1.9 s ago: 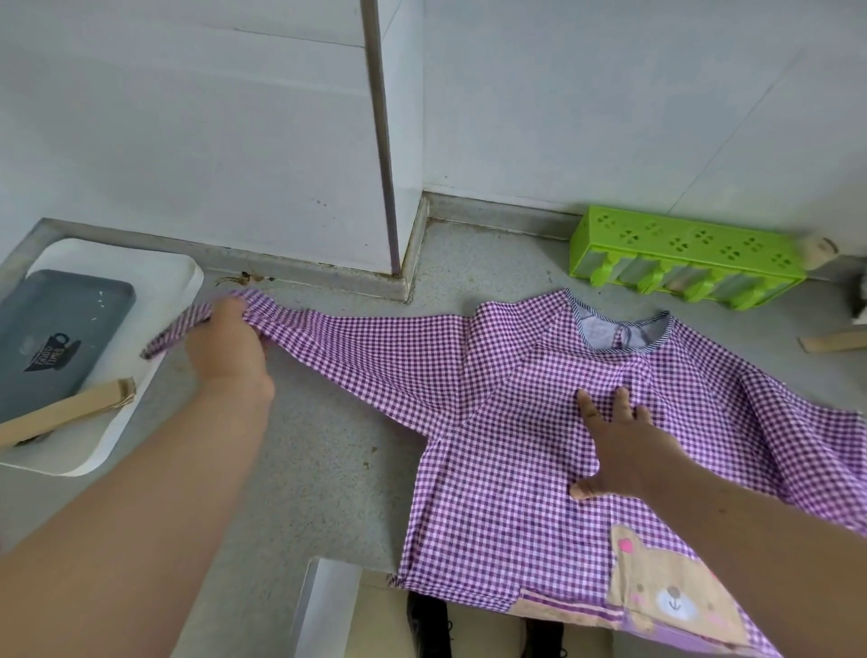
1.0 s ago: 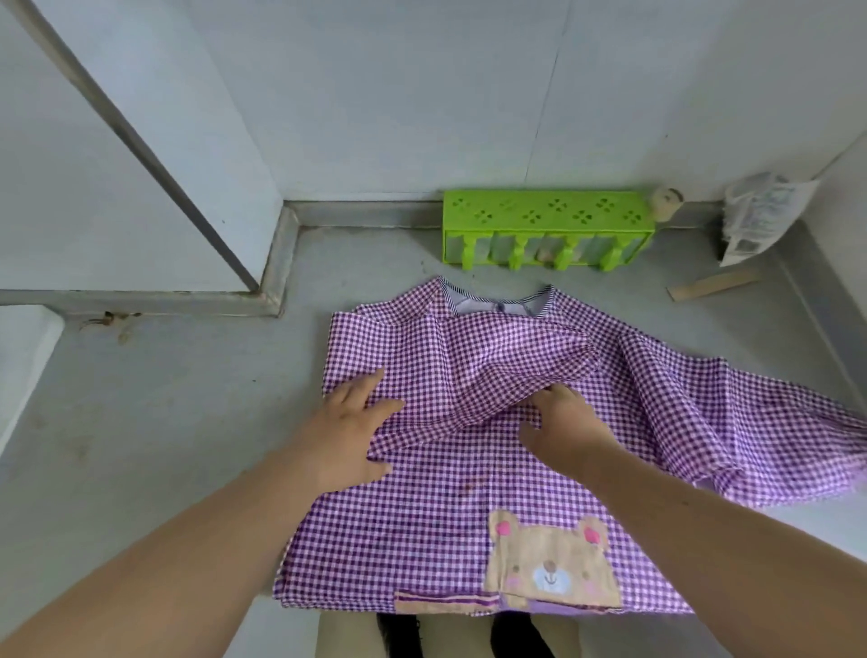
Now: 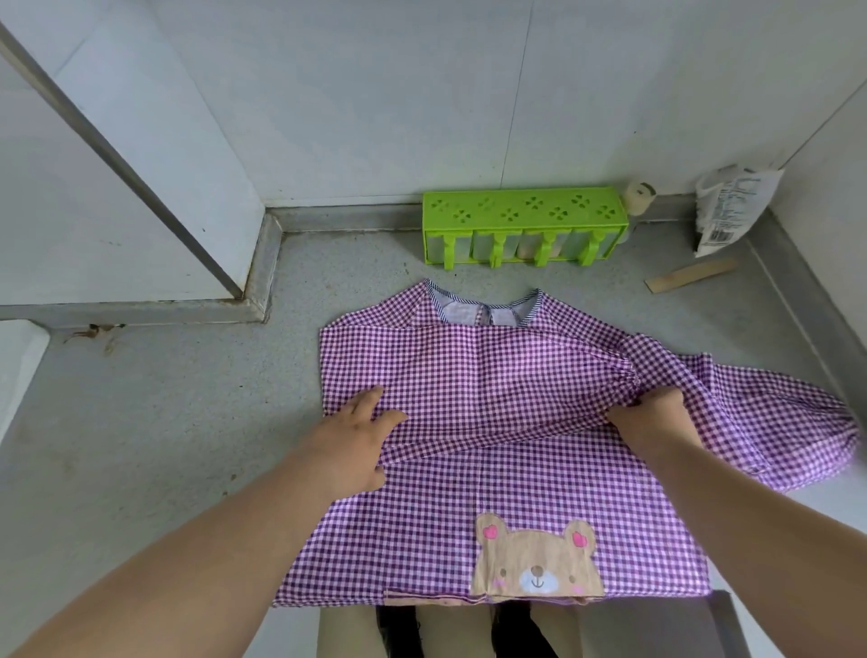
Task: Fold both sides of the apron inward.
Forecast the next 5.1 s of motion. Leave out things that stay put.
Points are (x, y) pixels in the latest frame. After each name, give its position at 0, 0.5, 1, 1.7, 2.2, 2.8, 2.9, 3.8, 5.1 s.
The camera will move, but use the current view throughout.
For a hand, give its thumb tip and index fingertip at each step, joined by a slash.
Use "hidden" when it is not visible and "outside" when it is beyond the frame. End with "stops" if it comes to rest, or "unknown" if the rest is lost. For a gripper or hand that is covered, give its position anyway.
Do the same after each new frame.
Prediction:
purple gingham apron with bear pocket: (488, 454) (488, 456) (486, 459) (523, 465) (528, 465) (537, 464) (542, 466) (474, 464) (485, 464)
left hand: (383, 467)/(401, 405) (382, 470)/(412, 418) (384, 472)/(410, 425) (497, 459)/(536, 427) (498, 460)/(539, 427) (501, 461)/(543, 427) (508, 459)/(538, 417) (350, 383)/(364, 398) (352, 411)/(350, 410)
right hand: (613, 409)/(640, 405) (566, 426)/(567, 391) (587, 433)/(582, 421) (715, 411)/(692, 390) (777, 463)/(818, 493) (831, 344)/(821, 344) (807, 275)/(804, 274) (498, 474)/(505, 395) (622, 431)/(647, 400)

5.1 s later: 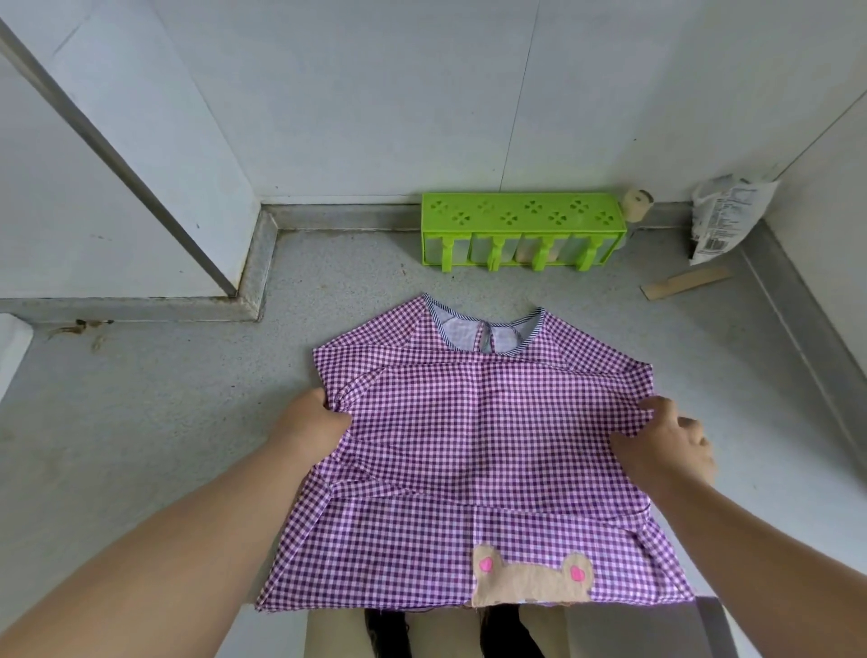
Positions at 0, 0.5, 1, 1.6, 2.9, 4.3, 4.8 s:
purple gingham apron with bear pocket: (481, 468) (445, 458) (434, 455) (429, 454) (435, 456) (434, 526) (455, 520)
left hand: (347, 413)/(345, 412) (310, 375)/(286, 368) (349, 444)/(354, 401) (334, 460)/(341, 413) (296, 546)/(234, 536) (288, 657)/(282, 657) (305, 638)/outside
right hand: (617, 436)/(642, 406) (587, 384)/(571, 377) (515, 401)/(502, 363) (436, 486)/(442, 409) (395, 605)/(386, 499) (617, 589)/(623, 563) (645, 617)/(663, 639)

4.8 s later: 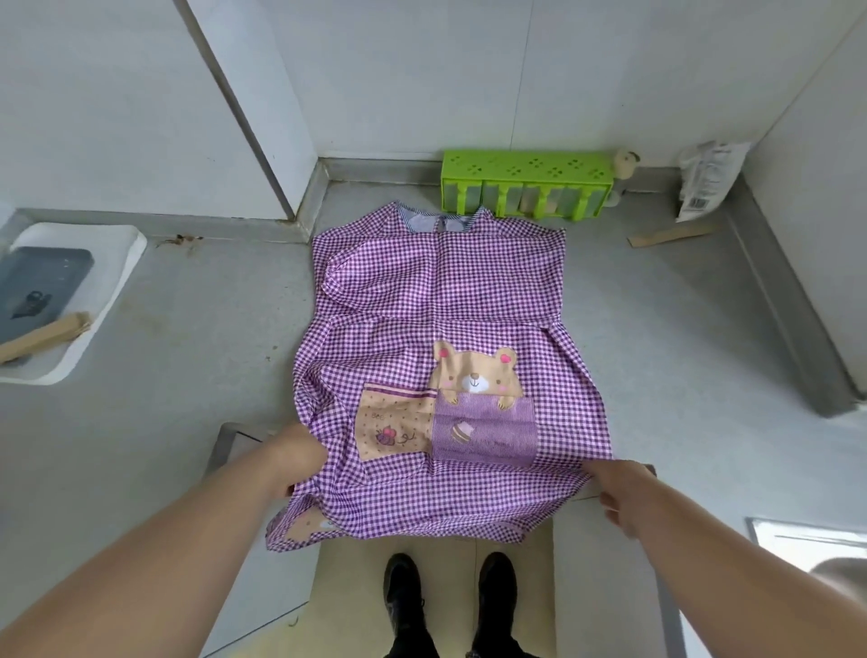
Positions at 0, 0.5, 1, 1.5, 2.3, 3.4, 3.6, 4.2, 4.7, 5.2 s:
purple gingham apron with bear pocket: (440, 380) (442, 396) (428, 407) (416, 400) (399, 403) (402, 409) (404, 408) (408, 399) (403, 416) (417, 373)
left hand: (322, 445)/(329, 465) (309, 465)/(313, 467) (318, 392)/(319, 418) (296, 385)/(296, 405) (288, 399)/(326, 378) (295, 391)/(325, 374) (301, 429)/(326, 420) (285, 362)/(297, 353) (307, 445)/(289, 448) (301, 386)/(309, 368)
right hand: (586, 471)/(596, 483) (591, 416)/(581, 439) (567, 396)/(556, 425) (555, 448)/(549, 451) (550, 446)/(515, 400) (531, 426)/(540, 445) (548, 419)/(535, 410) (617, 362)/(584, 372) (591, 409)/(559, 409) (598, 370)/(592, 382)

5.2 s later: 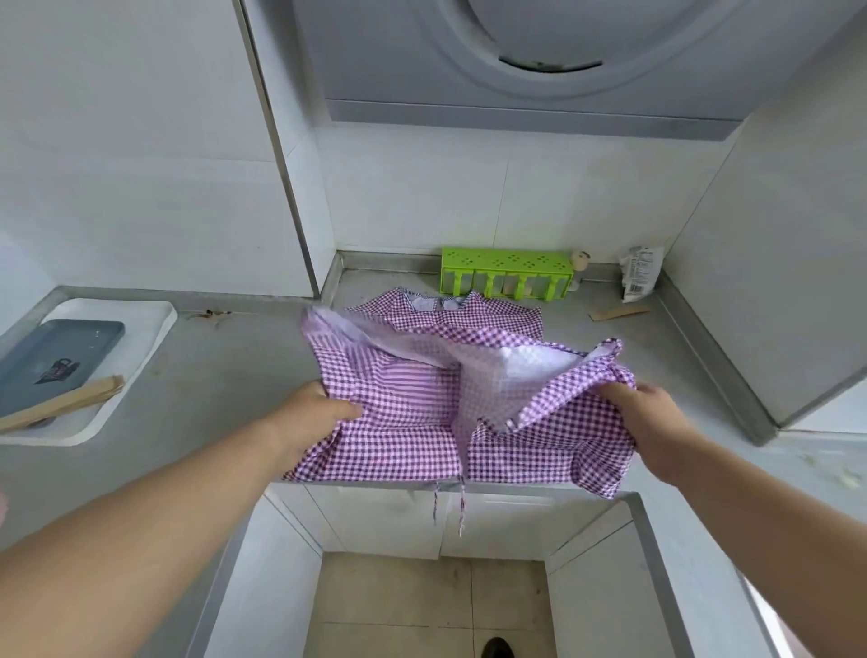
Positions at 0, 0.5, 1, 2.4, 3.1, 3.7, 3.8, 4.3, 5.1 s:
purple gingham apron with bear pocket: (458, 400) (451, 436) (444, 443) (440, 359) (439, 369) stops
left hand: (362, 415)/(367, 402) (356, 451)/(374, 432) (366, 376)/(380, 404) (324, 261)/(337, 280) (357, 344)/(350, 333) (379, 427)/(376, 373) (379, 429)/(383, 370) (379, 437)/(392, 372) (382, 428)/(391, 376)
right hand: (593, 390)/(589, 400) (569, 425)/(566, 425) (567, 418)/(563, 422) (548, 283)/(549, 291) (483, 340)/(481, 328) (435, 374)/(417, 363) (426, 368)/(405, 356) (409, 343)/(404, 320) (434, 376)/(422, 355)

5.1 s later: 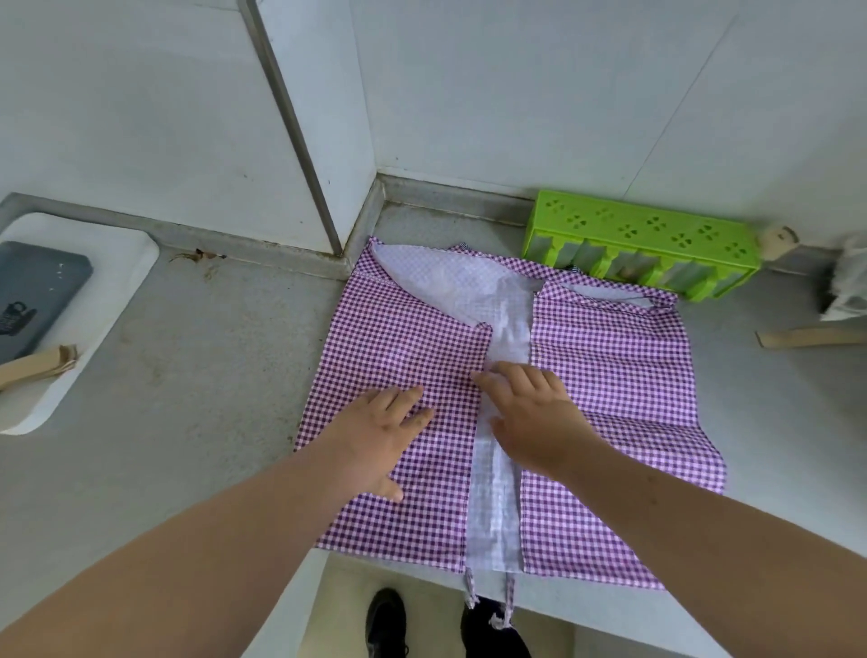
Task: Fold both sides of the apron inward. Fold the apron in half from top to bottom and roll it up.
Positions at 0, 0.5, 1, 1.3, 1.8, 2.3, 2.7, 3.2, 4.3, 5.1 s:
purple gingham apron with bear pocket: (501, 414) (497, 429) (504, 421) (508, 419) (513, 440) (516, 530) (512, 617) (535, 541) (522, 456) (521, 453)
left hand: (405, 490)/(430, 404) (402, 570)/(419, 495) (414, 517)/(428, 509) (416, 515)/(416, 514) (406, 553)/(417, 539) (371, 610)/(390, 598) (339, 646)/(369, 614) (412, 414)/(418, 415) (455, 338)/(446, 342) (506, 417)/(519, 371)
right hand: (495, 421)/(481, 379) (537, 595)/(556, 538) (575, 517)/(579, 523) (567, 541)/(583, 550) (603, 581)/(591, 564) outside/(608, 639) outside (687, 484)/(676, 486) (632, 402)/(613, 401) (578, 403)/(551, 361)

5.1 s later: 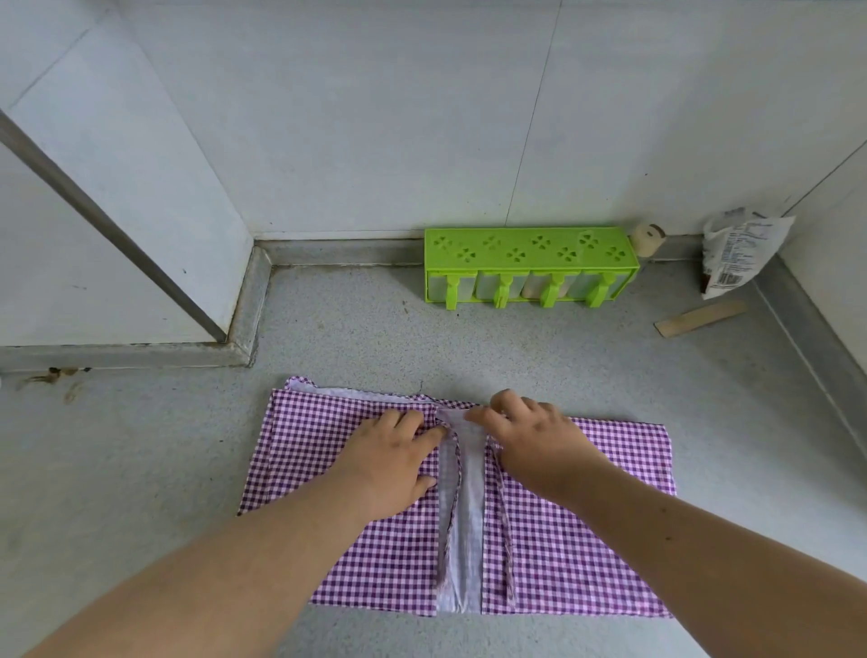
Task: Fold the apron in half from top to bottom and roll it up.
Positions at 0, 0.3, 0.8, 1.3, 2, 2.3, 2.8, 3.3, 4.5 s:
left hand: (437, 473)/(442, 419) (437, 472)/(433, 405) (435, 473)/(440, 415) (447, 471)/(457, 404) (489, 505)/(511, 443) (488, 530)/(503, 428) (449, 507)/(456, 426) (353, 523)/(345, 435) (301, 500)/(311, 497)
right hand: (505, 439)/(468, 403) (468, 443)/(440, 424) (486, 349)/(481, 358) (506, 394)/(497, 391) (552, 428)/(533, 398) (593, 464)/(610, 419) (494, 529)/(510, 459) (424, 549)/(416, 476) (424, 537)/(417, 457)

